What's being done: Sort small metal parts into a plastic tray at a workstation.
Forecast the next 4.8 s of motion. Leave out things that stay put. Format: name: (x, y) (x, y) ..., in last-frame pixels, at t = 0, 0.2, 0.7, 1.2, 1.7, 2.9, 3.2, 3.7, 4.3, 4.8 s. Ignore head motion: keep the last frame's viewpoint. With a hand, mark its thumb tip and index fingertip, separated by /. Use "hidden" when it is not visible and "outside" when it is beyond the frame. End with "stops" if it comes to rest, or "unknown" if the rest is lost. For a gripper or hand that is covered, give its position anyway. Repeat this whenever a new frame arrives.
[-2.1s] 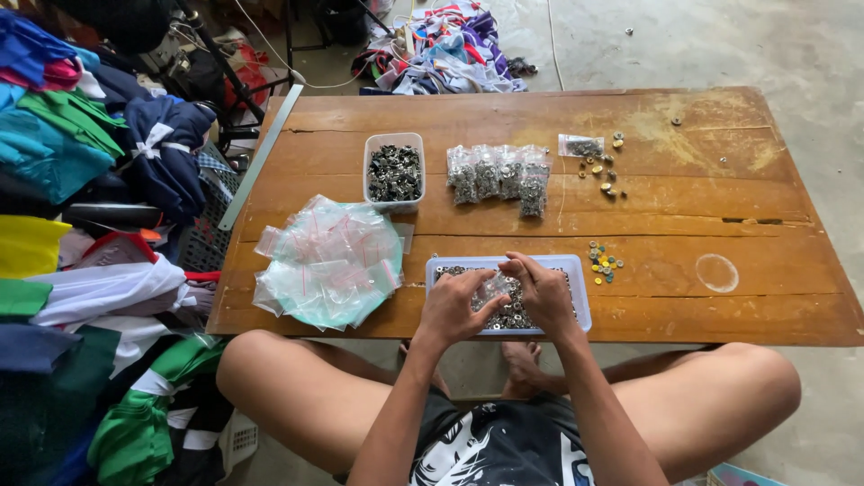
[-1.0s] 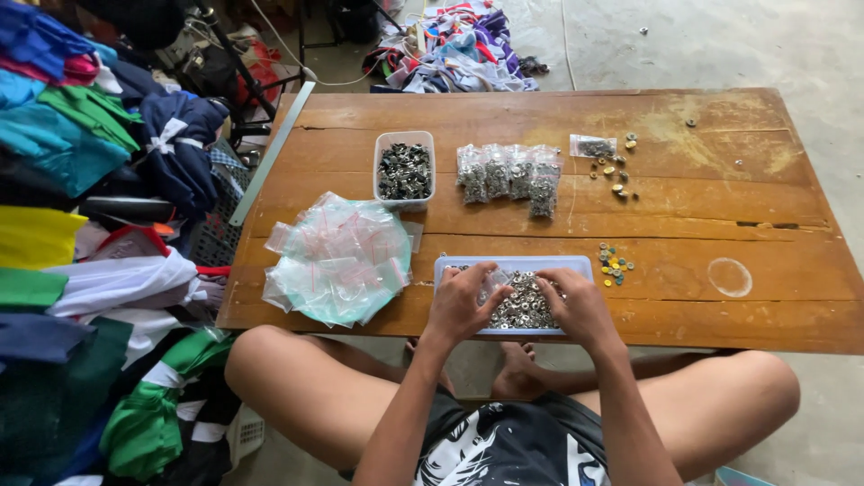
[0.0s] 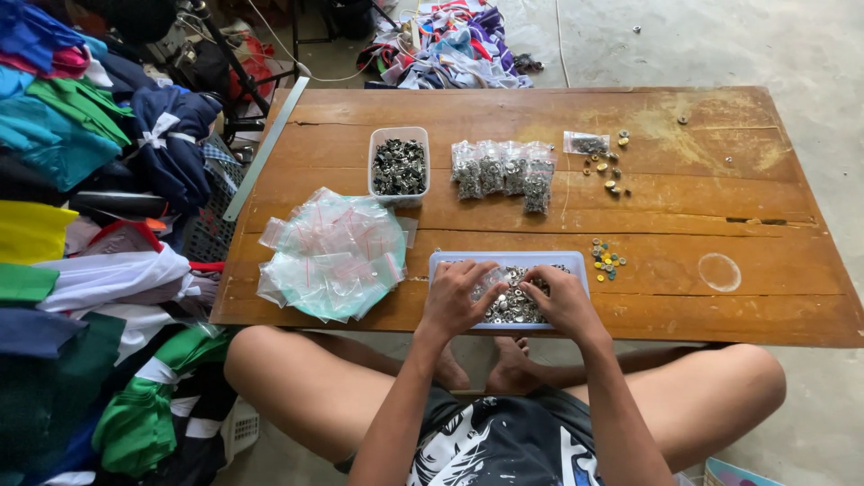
right hand: (524, 287)/(520, 282) (528, 288)/(522, 277) (524, 287)/(518, 275) (523, 280)/(520, 275) (523, 278)/(518, 274) (523, 283)/(517, 278) (525, 288)/(517, 280) (524, 281)/(523, 275) (510, 274)/(510, 266) (520, 268)/(516, 265)

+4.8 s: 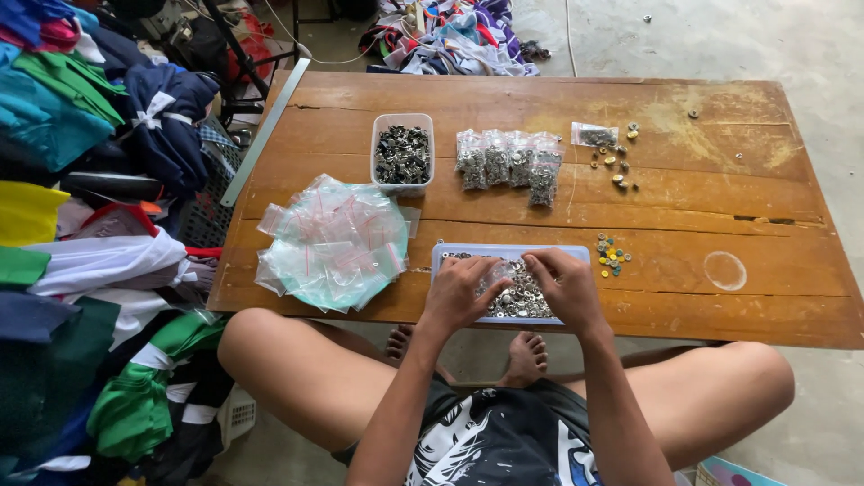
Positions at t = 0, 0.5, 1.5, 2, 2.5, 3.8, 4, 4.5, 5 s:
right hand: (524, 260)/(520, 257) (519, 290)/(510, 280) (523, 276)/(524, 277) (524, 277)/(520, 270) (521, 282)/(519, 268) (530, 277)/(532, 262) (523, 274)/(524, 263) (514, 283)/(513, 275) (516, 276)/(514, 263)

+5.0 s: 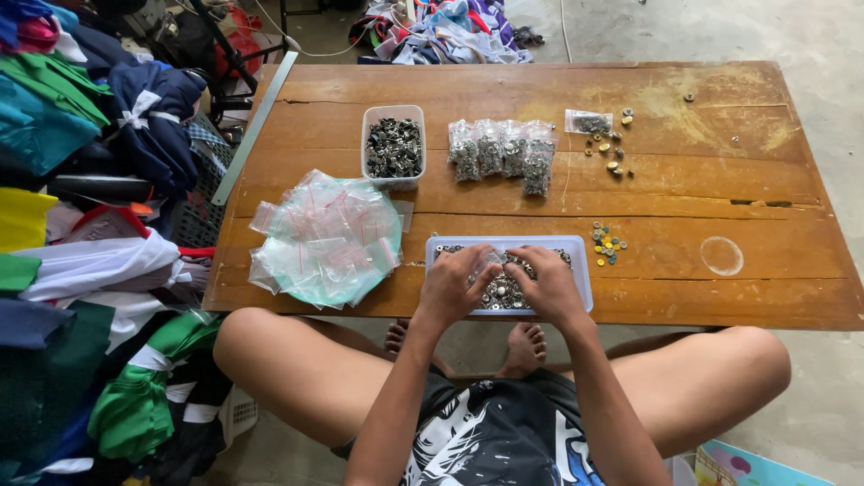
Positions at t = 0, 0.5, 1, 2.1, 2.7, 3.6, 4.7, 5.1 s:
right hand: (509, 265)/(507, 252) (503, 279)/(495, 270) (508, 267)/(503, 256) (517, 260)/(514, 256) (506, 269)/(504, 262) (510, 258)/(516, 243) (507, 264)/(510, 253) (504, 264)/(507, 256)

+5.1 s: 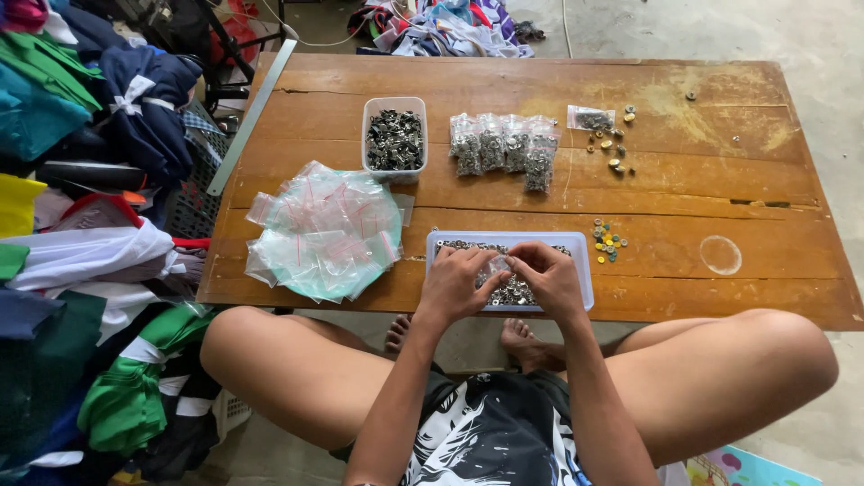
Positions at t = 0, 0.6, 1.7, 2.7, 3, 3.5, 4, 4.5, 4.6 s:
right hand: (504, 260)/(508, 251) (523, 266)/(526, 247) (504, 264)/(498, 257) (515, 257)/(507, 249) (529, 265)/(512, 245) (510, 259)/(500, 255) (508, 261)/(502, 252) (517, 247)/(497, 244) (523, 248)/(505, 242)

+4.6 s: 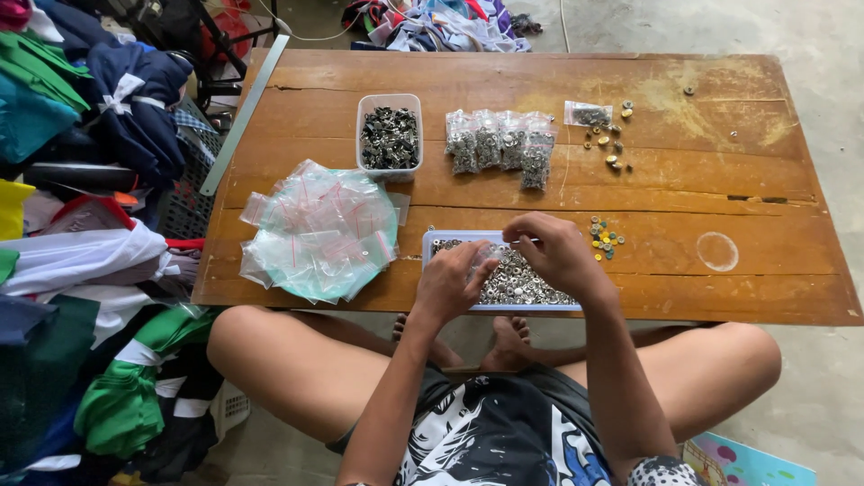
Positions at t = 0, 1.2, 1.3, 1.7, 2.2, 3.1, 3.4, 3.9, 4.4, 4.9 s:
right hand: (521, 240)/(504, 234) (513, 266)/(503, 258) (511, 266)/(501, 257) (509, 257)/(500, 249) (500, 245)/(492, 238) (509, 245)/(500, 239) (527, 269)/(517, 262) (519, 284)/(511, 274) (518, 262)/(506, 252) (520, 254)/(508, 243)

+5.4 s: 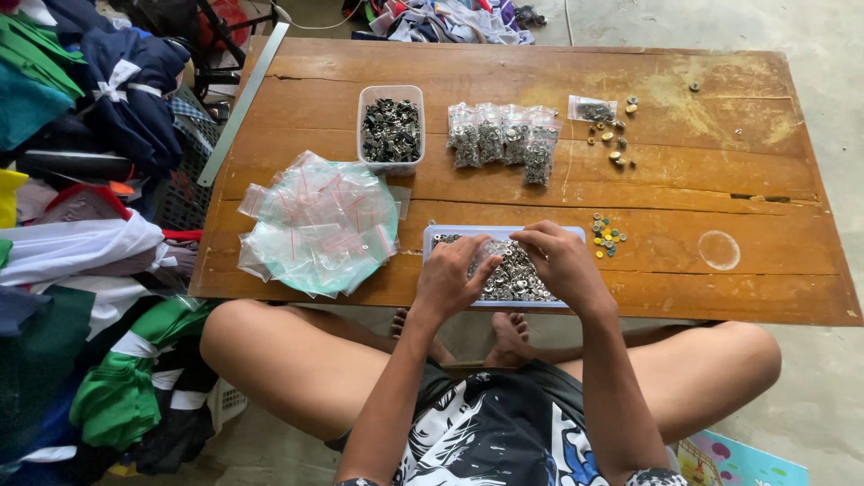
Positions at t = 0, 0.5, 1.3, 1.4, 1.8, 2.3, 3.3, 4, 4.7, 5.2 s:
right hand: (522, 244)/(512, 239) (512, 241)/(499, 231) (527, 244)/(517, 239) (507, 259)/(513, 241) (496, 263)/(502, 269) (506, 262)/(501, 256) (504, 256)/(501, 240) (512, 247)/(507, 239) (515, 254)/(496, 248) (526, 247)/(510, 233)

